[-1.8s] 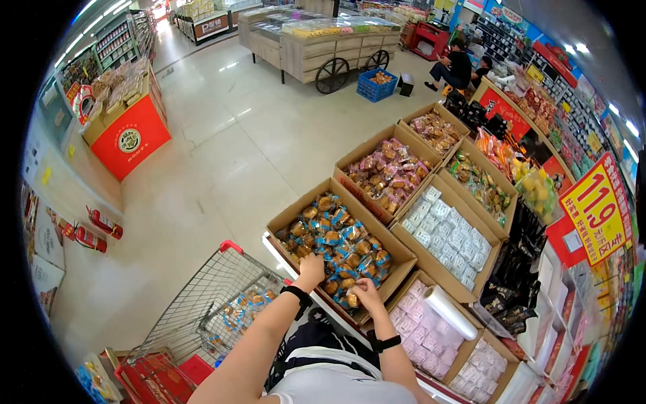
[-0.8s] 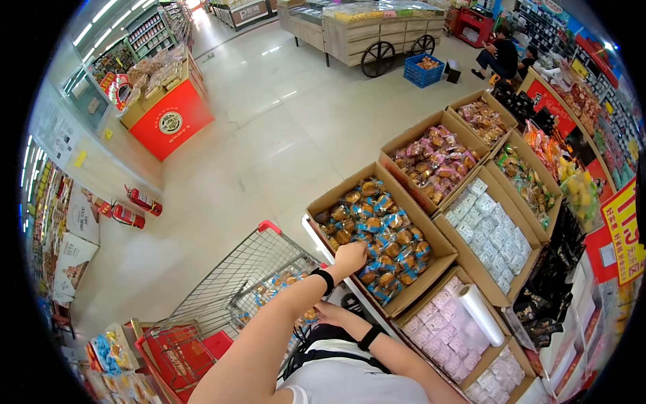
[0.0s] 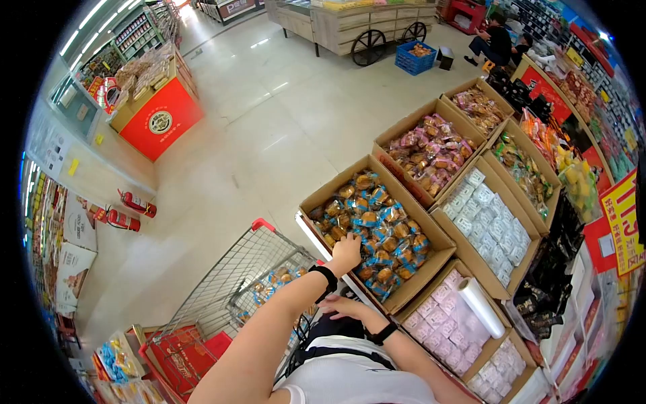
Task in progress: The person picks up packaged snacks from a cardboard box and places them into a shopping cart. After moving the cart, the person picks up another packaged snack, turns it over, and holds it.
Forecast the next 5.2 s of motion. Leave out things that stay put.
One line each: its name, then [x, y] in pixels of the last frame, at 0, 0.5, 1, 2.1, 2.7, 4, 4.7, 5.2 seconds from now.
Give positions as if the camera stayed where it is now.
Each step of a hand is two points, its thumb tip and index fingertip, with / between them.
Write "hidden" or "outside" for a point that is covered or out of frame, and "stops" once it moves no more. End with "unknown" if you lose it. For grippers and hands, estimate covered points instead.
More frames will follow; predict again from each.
metal shopping cart with red trim: [232, 301] [232, 301] [232, 301] [232, 301] [232, 301] [232, 301] [243, 340] [251, 351]
left hand: [355, 250]/[356, 236] [355, 253]/[355, 239] [354, 253]/[354, 237] [276, 304]/[269, 292] unknown
right hand: [322, 299]/[318, 300] [375, 277]/[386, 260] [370, 265]/[380, 261] [342, 306]/[340, 294] [384, 344]/[380, 334] [312, 344]/[305, 330] [318, 355]/[310, 346] [304, 335]/[305, 329]

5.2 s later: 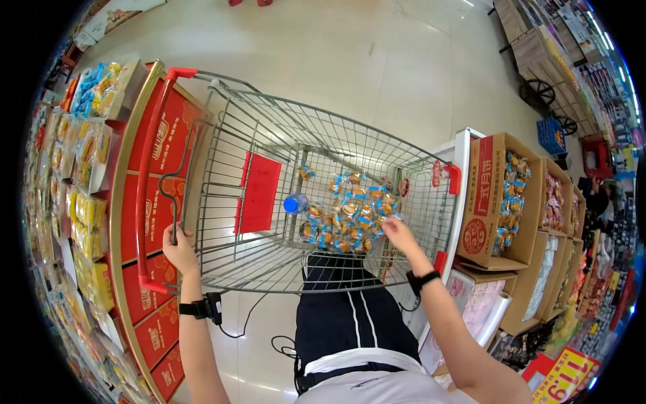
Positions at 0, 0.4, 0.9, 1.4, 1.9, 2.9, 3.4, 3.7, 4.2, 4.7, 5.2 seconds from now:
pastry in blue and clear wrapper: hidden [388, 224] [388, 224] [388, 224] [388, 224] [365, 205] [376, 212] [398, 227] [436, 273] [475, 306] [495, 308]
right hand: [381, 227]/[382, 222] [373, 228]/[382, 220] [374, 226]/[384, 219] [373, 225]/[384, 219] [373, 226]/[384, 219] [369, 208]/[365, 194] [385, 201]/[382, 202] [409, 213]/[405, 213] [454, 262]/[443, 258] [495, 298]/[488, 292] [511, 307]/[507, 302]

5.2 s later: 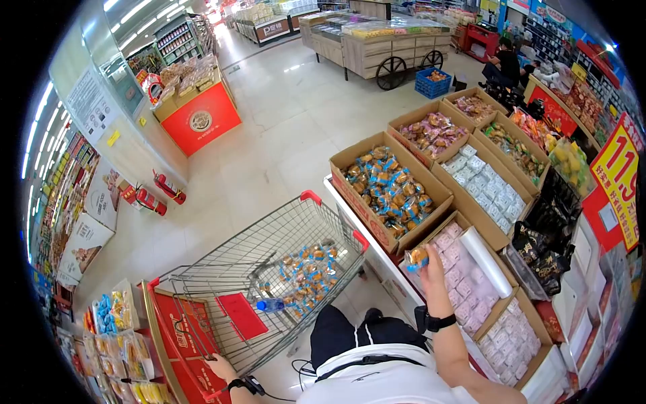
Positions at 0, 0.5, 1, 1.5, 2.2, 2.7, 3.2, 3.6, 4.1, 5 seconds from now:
pastry in blue and clear wrapper: [416, 259] [349, 231] hidden hidden hidden hidden hidden hidden hidden hidden
pastry in blue and clear wrapper: hidden hidden hidden hidden [380, 183] [378, 187] [330, 181] hidden hidden hidden
pastry in blue and clear wrapper: hidden hidden hidden hidden hidden hidden hidden [388, 191] [394, 203] hidden
left hand: [209, 351]/[205, 354] [219, 352]/[209, 354] [240, 336]/[216, 340] [374, 216]/[368, 195] [383, 194]/[382, 172] [386, 202]/[388, 184] [334, 184]/[330, 174] [354, 204]/[356, 199] [391, 218]/[401, 200] [377, 206]/[376, 199]
right hand: [429, 243]/[422, 244] [366, 224]/[364, 220] [400, 215]/[404, 210] [395, 224]/[399, 223] [417, 200]/[423, 193] [422, 189]/[424, 193] stops

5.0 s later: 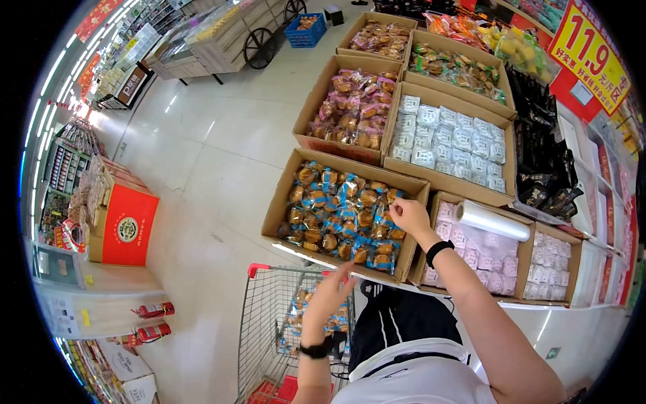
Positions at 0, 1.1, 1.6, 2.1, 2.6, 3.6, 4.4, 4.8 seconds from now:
pastry in blue and clear wrapper: hidden hidden hidden [356, 207] [350, 216] [288, 298] hidden hidden
left hand: [356, 277]/[347, 261] [310, 315]/[297, 301] [373, 198]/[358, 172] [371, 205]/[360, 193] [371, 231]/[353, 206] [280, 295]/[286, 294] [307, 180]/[294, 166] [327, 181]/[307, 158]

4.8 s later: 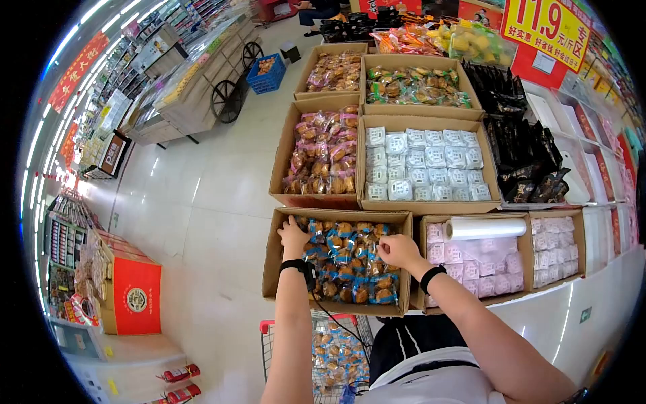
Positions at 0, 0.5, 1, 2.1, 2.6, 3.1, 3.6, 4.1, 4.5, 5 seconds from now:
pastry in blue and clear wrapper: [300, 225] [302, 231] [283, 332] hidden hidden hidden hidden hidden hidden hidden
pastry in blue and clear wrapper: hidden hidden hidden hidden hidden [292, 256] [296, 244] [272, 285] [309, 356] hidden
left hand: [313, 231]/[289, 213] [311, 237]/[299, 223] [281, 332]/[275, 326] [324, 246]/[295, 224] [312, 249]/[302, 233] [292, 262]/[287, 265] [305, 241]/[297, 239] [258, 286]/[264, 287] [300, 360]/[300, 358] [296, 273]/[284, 259]

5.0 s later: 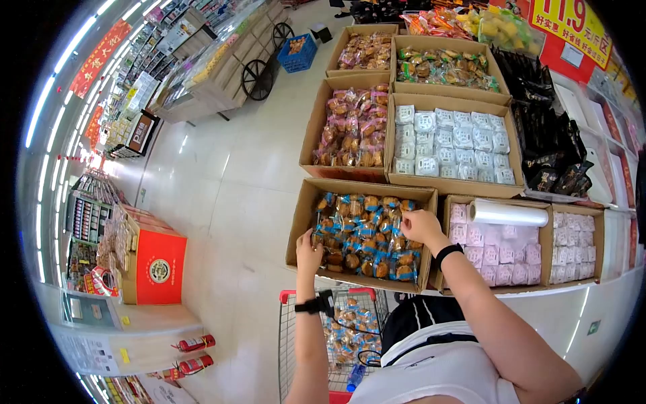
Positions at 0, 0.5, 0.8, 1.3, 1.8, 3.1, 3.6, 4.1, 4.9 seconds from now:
pastry in blue and clear wrapper: [317, 248] [317, 241] [317, 248] [298, 253] [307, 301] hidden hidden hidden hidden
pastry in blue and clear wrapper: hidden hidden hidden hidden [327, 202] [327, 202] [327, 202] [331, 202] [314, 334]
left hand: [321, 243]/[310, 228] [328, 244]/[309, 229] [331, 260]/[313, 236] [300, 259]/[290, 250] [303, 294]/[303, 290] [368, 206]/[345, 190] [372, 208]/[346, 191] [355, 208]/[345, 196] [319, 334]/[314, 330]

